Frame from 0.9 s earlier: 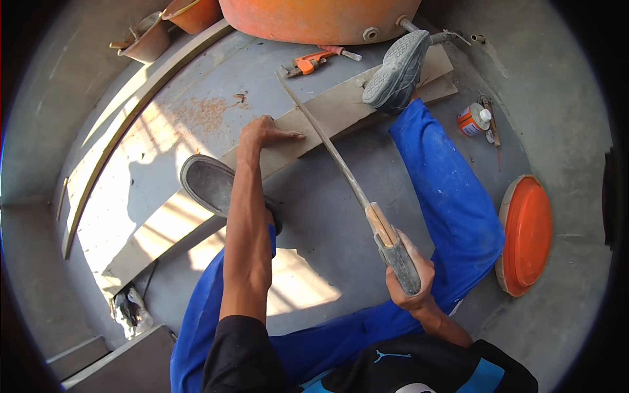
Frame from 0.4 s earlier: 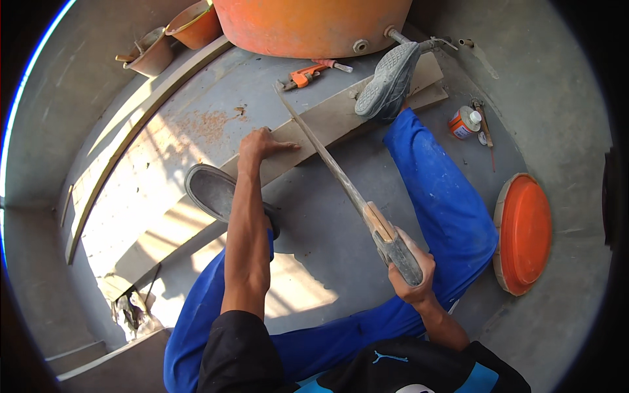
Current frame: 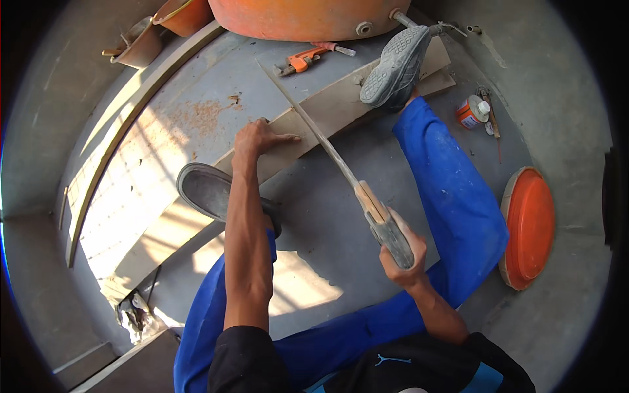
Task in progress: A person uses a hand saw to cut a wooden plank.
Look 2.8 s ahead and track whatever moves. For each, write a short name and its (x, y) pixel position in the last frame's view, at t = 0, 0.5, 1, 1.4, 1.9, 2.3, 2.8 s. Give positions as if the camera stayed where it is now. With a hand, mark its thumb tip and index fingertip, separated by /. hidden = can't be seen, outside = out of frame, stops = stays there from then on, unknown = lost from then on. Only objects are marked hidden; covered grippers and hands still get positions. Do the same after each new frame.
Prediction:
hand saw with wooden handle: (344, 169) (354, 184) (352, 185) (311, 118) (299, 93) (298, 73) (297, 73)
left hand: (297, 140)/(265, 135) (294, 137)/(267, 134) (297, 137)/(269, 136) (299, 136)/(275, 137) (306, 133)/(279, 132) (308, 129)/(278, 127) (309, 133)/(280, 126)
right hand: (379, 232)/(381, 194) (391, 245)/(391, 206) (390, 244)/(389, 204) (352, 178)/(350, 141) (339, 152)/(341, 116) (330, 125)/(330, 99) (327, 120)/(326, 93)

